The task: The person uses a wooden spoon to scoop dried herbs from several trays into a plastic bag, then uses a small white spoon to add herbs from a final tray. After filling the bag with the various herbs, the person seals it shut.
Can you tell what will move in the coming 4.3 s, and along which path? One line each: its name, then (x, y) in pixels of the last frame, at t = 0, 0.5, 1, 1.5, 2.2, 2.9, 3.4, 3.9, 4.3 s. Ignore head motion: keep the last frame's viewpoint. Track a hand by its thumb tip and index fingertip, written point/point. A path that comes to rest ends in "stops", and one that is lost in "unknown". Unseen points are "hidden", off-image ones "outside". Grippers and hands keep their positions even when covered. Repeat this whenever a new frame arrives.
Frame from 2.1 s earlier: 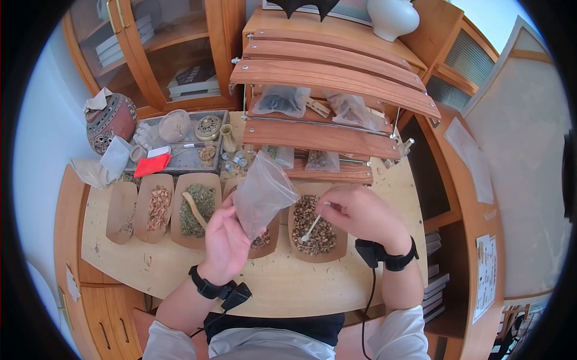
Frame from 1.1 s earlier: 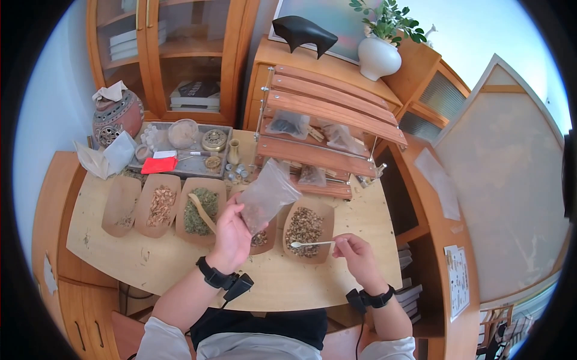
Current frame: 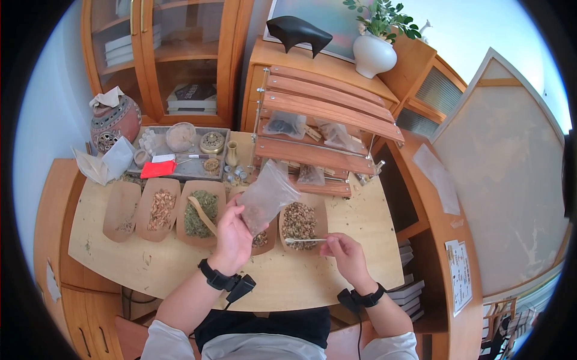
translucent plastic zip bag: (266, 196) (272, 202) (275, 209) stops
small white spoon: (308, 240) (315, 208) (324, 223) (313, 223) (323, 199) (314, 219) (321, 211) (323, 200) (332, 221)
left hand: (241, 206)/(247, 193) (247, 208)/(254, 198) (250, 209)/(251, 197) stops
right hand: (331, 239)/(324, 237) (335, 210)/(331, 210) (346, 217)/(342, 222) (333, 220)/(331, 229) (353, 194)/(345, 203) (332, 215)/(328, 222) (344, 211)/(340, 217) (353, 196)/(347, 203) (351, 217)/(345, 220)

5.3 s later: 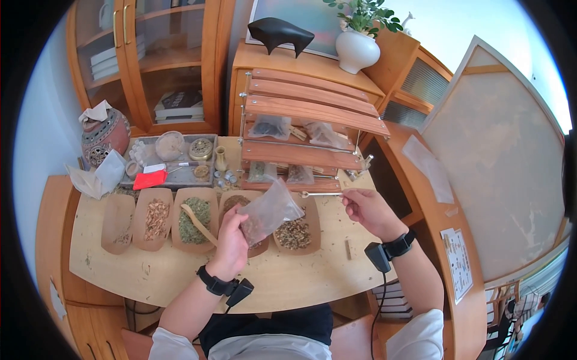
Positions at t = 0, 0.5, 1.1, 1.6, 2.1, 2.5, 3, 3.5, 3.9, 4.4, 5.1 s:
small white spoon: (324, 194) (328, 209) (305, 224) (321, 196) (311, 218) (306, 223) (310, 209) (316, 211) (306, 225) (315, 213) (327, 213)
right hand: (348, 191)/(343, 198) (349, 205)/(344, 208) (324, 220)/(321, 227) (346, 193)/(343, 202) (336, 220)/(333, 218) (322, 228)/(322, 226) (330, 211)/(328, 209) (339, 210)/(335, 210) (324, 221)/(319, 228) (336, 211)/(332, 218) (348, 207)/(343, 211)

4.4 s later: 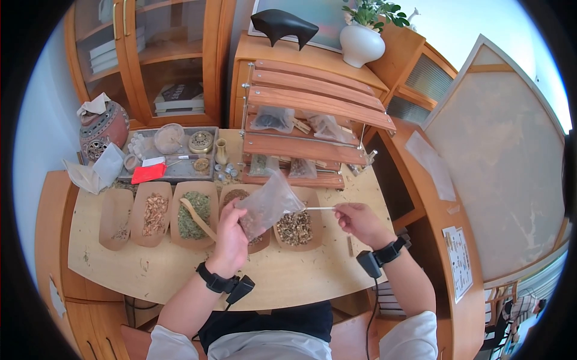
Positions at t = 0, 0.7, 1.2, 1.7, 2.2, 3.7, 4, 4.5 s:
small white spoon: (317, 208) (330, 208) (307, 221) (323, 202) (328, 192) (311, 195) (323, 196) (306, 217)
right hand: (340, 207)/(335, 213) (351, 203)/(346, 207) (325, 217)/(321, 224) (346, 200)/(342, 208) (355, 188)/(348, 194) (340, 190)/(335, 198) (344, 193)/(339, 196) (324, 213)/(321, 220)

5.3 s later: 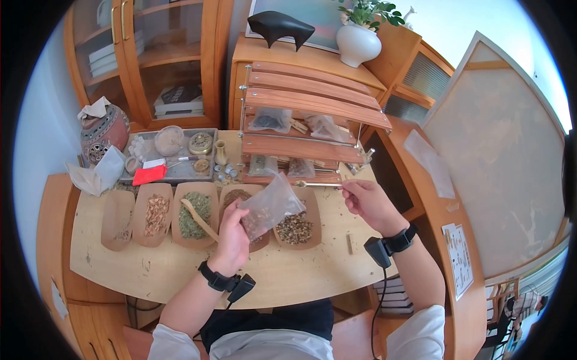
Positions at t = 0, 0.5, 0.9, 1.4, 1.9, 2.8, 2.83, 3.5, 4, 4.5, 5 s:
small white spoon: (319, 184) (324, 214) (305, 220) (322, 197) (320, 187) (303, 212) (303, 212) (317, 186) (305, 216) (316, 201) (326, 187)
right hand: (347, 184)/(343, 193) (346, 208)/(340, 212) (323, 216)/(319, 224) (343, 198)/(338, 204) (344, 186)/(338, 190) (321, 210)/(321, 218) (322, 210)/(322, 217) (345, 184)/(339, 192) (323, 211)/(320, 220) (337, 200)/(334, 207) (353, 185)/(346, 190)

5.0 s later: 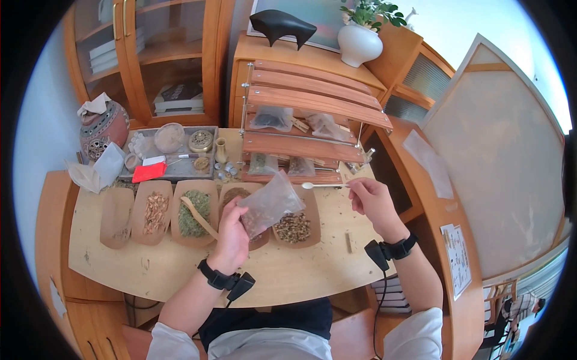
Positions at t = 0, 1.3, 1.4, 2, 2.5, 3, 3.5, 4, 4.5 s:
small white spoon: (326, 185) (312, 190) (317, 188) (306, 221) (321, 197) (328, 206) (304, 219) (321, 188) (325, 194)
right hand: (354, 184)/(347, 189) (342, 186)/(337, 193) (344, 186)/(338, 192) (324, 216)/(322, 225) (344, 197)/(341, 204) (347, 201)/(342, 205) (323, 216)/(320, 223) (347, 185)/(343, 196) (349, 196)/(342, 199)

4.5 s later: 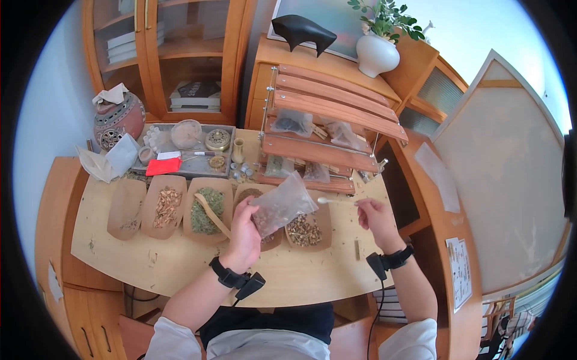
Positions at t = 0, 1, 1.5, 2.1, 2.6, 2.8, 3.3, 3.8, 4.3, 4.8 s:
translucent plastic zip bag: (282, 204) (284, 227) (287, 266) (283, 280) (281, 282) (283, 278) (293, 255) (290, 204) (305, 218) (295, 216)
small white spoon: (339, 201) (326, 225) (326, 225) (326, 225) (326, 225) (326, 225) (326, 225) (326, 225) (337, 203) (347, 184)
left hand: (255, 206)/(256, 195) (267, 230)/(288, 228) (266, 277)/(267, 268) (268, 288)/(258, 270) (277, 290)/(271, 271) (272, 282)/(267, 262) (268, 247)/(290, 245) (265, 205)/(282, 205) (281, 217)/(297, 216) (272, 218)/(290, 214)
right hand: (362, 204)/(355, 206) (333, 271)/(331, 263) (318, 282)/(310, 275) (289, 290)/(287, 285) (298, 279)/(300, 272) (298, 274)/(301, 272) (340, 249)/(334, 242) (344, 229)/(342, 230) (369, 196)/(366, 198) (353, 193)/(359, 190)

